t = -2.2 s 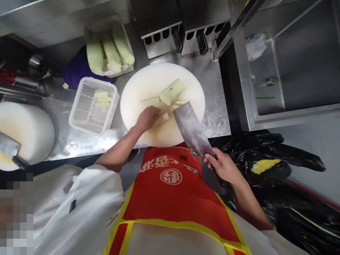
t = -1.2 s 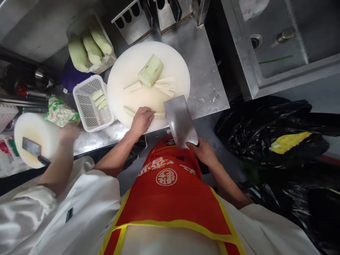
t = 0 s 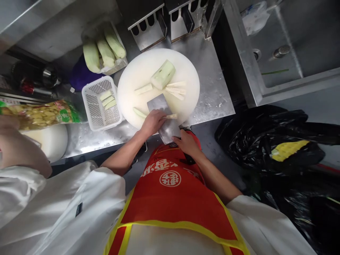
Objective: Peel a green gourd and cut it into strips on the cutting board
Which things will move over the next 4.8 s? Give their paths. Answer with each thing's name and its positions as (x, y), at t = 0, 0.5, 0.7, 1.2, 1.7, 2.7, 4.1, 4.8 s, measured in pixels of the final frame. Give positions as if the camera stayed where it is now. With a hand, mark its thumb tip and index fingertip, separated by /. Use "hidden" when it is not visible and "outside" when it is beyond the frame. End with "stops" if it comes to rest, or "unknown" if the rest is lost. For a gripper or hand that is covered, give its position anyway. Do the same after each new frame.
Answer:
steel cleaver with black handle: (167, 124) (206, 115) (193, 128) (181, 111) (170, 126) (165, 130) (180, 130) (186, 128)
pale green gourd strip: (169, 116) (153, 89) (145, 90) (145, 90) (145, 90) (145, 90) (147, 89) (145, 91)
pale green gourd strip: (140, 113) (142, 114) (143, 114) (142, 123) stops
left hand: (166, 118)/(166, 119) (153, 90)/(154, 88) (142, 111)/(142, 109) (143, 128)/(144, 127) (142, 126)/(144, 126) (141, 126)/(143, 127) (146, 91)/(147, 88) (142, 98)/(143, 96)
right hand: (173, 137)/(177, 137) (206, 139)/(213, 143) (200, 151)/(209, 154) (192, 131)/(198, 132) (177, 142)/(183, 143) (173, 146)/(178, 146) (189, 148)/(197, 151) (195, 146)/(205, 149)

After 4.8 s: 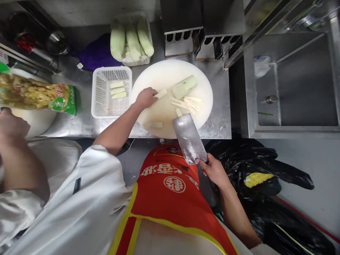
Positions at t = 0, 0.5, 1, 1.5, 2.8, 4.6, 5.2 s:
steel cleaver with black handle: (190, 140) (179, 130) (178, 132) (178, 129) hidden (222, 124) hidden
pale green gourd strip: (160, 94) (158, 113) (157, 114) (159, 116) (160, 114) (161, 115) (146, 107)
left hand: (156, 99)/(156, 98) (153, 112)/(154, 113) (154, 111)/(154, 112) (155, 112)/(156, 114) (152, 114)/(153, 117) (152, 133)/(155, 115) (150, 112)/(147, 107)
right hand: (196, 159)/(204, 164) (182, 147)/(187, 150) (182, 149)/(185, 151) (182, 146)/(186, 148) unknown

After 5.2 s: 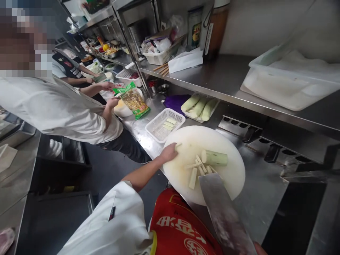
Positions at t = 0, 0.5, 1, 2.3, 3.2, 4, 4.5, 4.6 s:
steel cleaver with black handle: hidden hidden (218, 207) (236, 215) (190, 194) hidden outside outside
pale green gourd strip: (177, 146) (168, 125) (172, 121) (168, 118) hidden hidden hidden hidden
left hand: (177, 151)/(177, 146) (167, 119)/(167, 119) (171, 119)/(170, 119) (169, 115)/(168, 114) (198, 174)/(200, 164) outside outside (179, 231)/(173, 226)

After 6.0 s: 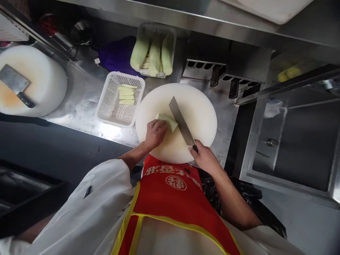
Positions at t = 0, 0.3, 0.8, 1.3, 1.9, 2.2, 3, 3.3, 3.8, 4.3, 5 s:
steel cleaver with black handle: (183, 124) (180, 131) (175, 125) (176, 121) (175, 118) (173, 130) (172, 132) (168, 126) (166, 111) (186, 108) (173, 135)
peeled green gourd chunk: (167, 123) (163, 123) (159, 122) (166, 125) (168, 124) (166, 124) (166, 124) (167, 124) (179, 116) (192, 111) (192, 111)
left hand: (165, 129)/(168, 125) (163, 128)/(166, 125) (165, 132)/(158, 113) (163, 136)/(164, 127) (166, 137)/(167, 128) (165, 137)/(164, 127) (165, 137)/(166, 128) (165, 137)/(167, 128) (166, 137)/(169, 128) (171, 135)/(172, 119) (164, 135)/(164, 131)
right hand: (190, 148)/(188, 144) (189, 155)/(187, 153) (184, 152)/(182, 149) (183, 145)/(181, 139) (185, 146)/(182, 141) (187, 161)/(182, 151) (186, 163)/(181, 154) (183, 158)/(179, 150) (175, 138)/(174, 136) (192, 136)/(190, 135) (182, 162)/(178, 157)

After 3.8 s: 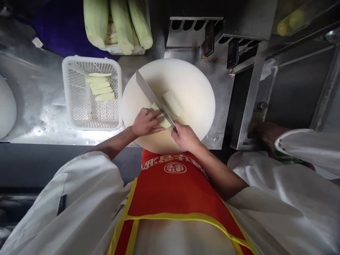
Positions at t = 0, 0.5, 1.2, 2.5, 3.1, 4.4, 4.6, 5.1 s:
steel cleaver with black handle: (156, 101) (180, 92) (170, 127) (160, 117) (155, 123) stops
peeled green gourd chunk: (173, 103) (187, 94) stops
left hand: (163, 130)/(164, 119) (168, 126)/(165, 108) (160, 129)/(159, 124) (159, 128)/(159, 123) (153, 128)/(154, 126) (154, 128)/(154, 128) (154, 128)/(152, 128) (154, 128)/(151, 130)
right hand: (173, 130)/(171, 128) (191, 125)/(188, 123) (185, 154)/(180, 149) (178, 146)/(173, 140) (177, 154)/(171, 143) (175, 155)/(170, 144) (175, 156)/(170, 144) (174, 159)/(169, 146)

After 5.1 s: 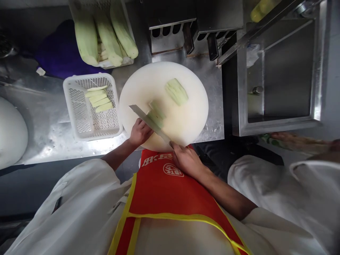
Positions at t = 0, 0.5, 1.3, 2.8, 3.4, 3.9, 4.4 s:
steel cleaver with black handle: (151, 125) (146, 118) (189, 105) (189, 138) (180, 136) (178, 141) (174, 131)
peeled gourd half: (156, 114) (156, 113) (170, 102) (174, 102) stops
pale green gourd slice: hidden hidden (163, 130) (171, 133) (171, 133) (171, 134) (158, 109)
left hand: (153, 128)/(151, 131) (155, 129)/(152, 130) (158, 127)/(156, 128) (166, 135)/(166, 134) (163, 136)/(164, 136) (163, 135)/(164, 136) (151, 113)/(152, 115)
right hand: (176, 154)/(171, 143) (168, 147)/(164, 138) (196, 138)/(198, 140) (196, 157)/(196, 155) (189, 156)/(190, 153) (187, 158)/(187, 154) (186, 152)/(187, 149)

